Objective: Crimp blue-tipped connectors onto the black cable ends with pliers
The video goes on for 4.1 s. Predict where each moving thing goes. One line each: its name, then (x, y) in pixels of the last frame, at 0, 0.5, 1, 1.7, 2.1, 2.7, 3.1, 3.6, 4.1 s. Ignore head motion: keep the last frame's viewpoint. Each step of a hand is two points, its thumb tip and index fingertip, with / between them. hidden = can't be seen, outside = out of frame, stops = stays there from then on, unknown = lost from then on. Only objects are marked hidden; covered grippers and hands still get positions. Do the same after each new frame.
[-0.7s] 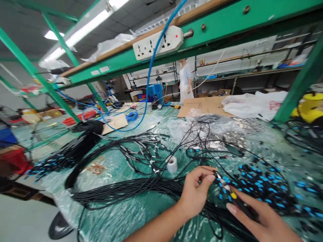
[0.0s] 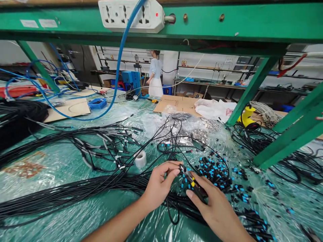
black-handled pliers with yellow collars: (193, 184) (193, 186) (196, 184) (201, 185) (203, 183) (195, 181) (195, 184) (196, 179) (196, 179)
left hand: (178, 170)/(182, 171) (177, 167)/(179, 174) (178, 171)/(184, 172) (180, 172)/(185, 178) (183, 174)/(186, 178) (181, 172)/(185, 180) (181, 171)/(184, 179) (179, 171)/(182, 177) (178, 173)/(181, 182)
right hand: (190, 190)/(188, 173) (198, 190)/(183, 189) (193, 190)/(190, 173) (206, 191)/(198, 173) (207, 189)/(199, 172) (194, 186)/(193, 167) (193, 187)/(189, 174) (194, 185)/(194, 166) (195, 185)/(194, 166)

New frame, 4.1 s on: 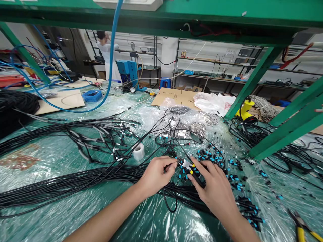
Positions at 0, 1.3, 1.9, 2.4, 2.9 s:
left hand: (176, 164)/(178, 173) (178, 161)/(183, 162) (178, 163)/(184, 159) (176, 160)/(181, 157) (178, 161)/(177, 155)
right hand: (192, 175)/(191, 158) (189, 176)/(190, 158) (189, 176)/(189, 160) (184, 178)/(182, 162) (189, 175)/(191, 158)

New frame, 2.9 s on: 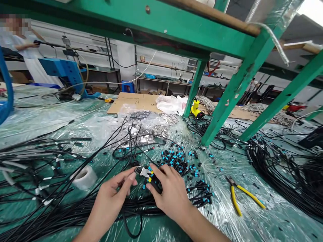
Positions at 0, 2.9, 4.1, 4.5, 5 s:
looped black cable: (125, 219) hidden hidden (121, 224) (120, 224)

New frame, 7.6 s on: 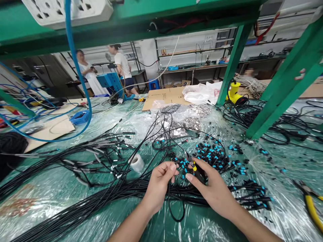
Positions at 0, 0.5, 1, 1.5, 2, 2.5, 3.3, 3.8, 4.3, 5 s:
black-handled pliers with yellow collars: (195, 169) (202, 177) (190, 172) (188, 175) (187, 176) (192, 171) (195, 167) (194, 168) (195, 178) (190, 171)
looped black cable: (169, 202) (179, 208) (176, 198) (175, 199) (176, 200) (169, 201) (168, 200) (167, 201) (162, 203) (165, 202)
left hand: (176, 165)/(178, 171) (191, 179)/(192, 184) (177, 166)/(176, 164) (173, 166)/(173, 165) (172, 166)/(174, 167) (175, 165)/(177, 164) (176, 166)/(176, 163) (176, 167)/(177, 165) (175, 167)/(179, 171) (174, 165)/(174, 164)
right hand: (188, 174)/(187, 159) (195, 175)/(193, 172) (188, 175)/(186, 162) (186, 180)/(182, 165) (184, 183)/(179, 169) (193, 174)/(186, 163) (196, 170)/(191, 154) (196, 172)/(189, 157) (194, 188)/(184, 184) (190, 175)/(187, 157)

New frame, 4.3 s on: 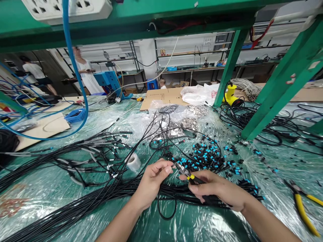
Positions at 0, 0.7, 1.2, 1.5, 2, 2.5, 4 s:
black-handled pliers with yellow collars: (191, 177) (186, 171) (186, 170) (186, 171) (187, 173) (187, 169) (186, 171)
looped black cable: (158, 202) (161, 200) (161, 201) (161, 201) (161, 200) (165, 203) (166, 203)
left hand: (172, 167)/(175, 170) (171, 165)/(171, 163) (170, 166)/(172, 166) stops
right hand: (190, 187)/(181, 183) (187, 175)/(184, 157) (187, 174)/(183, 157) (187, 174)/(182, 159) (184, 177)/(181, 162) (187, 174)/(185, 155) (185, 177)/(182, 161)

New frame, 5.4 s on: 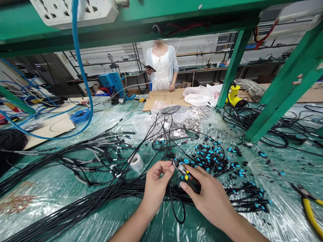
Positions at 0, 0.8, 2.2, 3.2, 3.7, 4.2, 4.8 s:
right hand: (185, 182)/(182, 165) (183, 185)/(176, 173) (181, 187)/(176, 180) (182, 185)/(178, 173) (182, 184)/(176, 172) (189, 183)/(177, 182) (188, 178)/(187, 159)

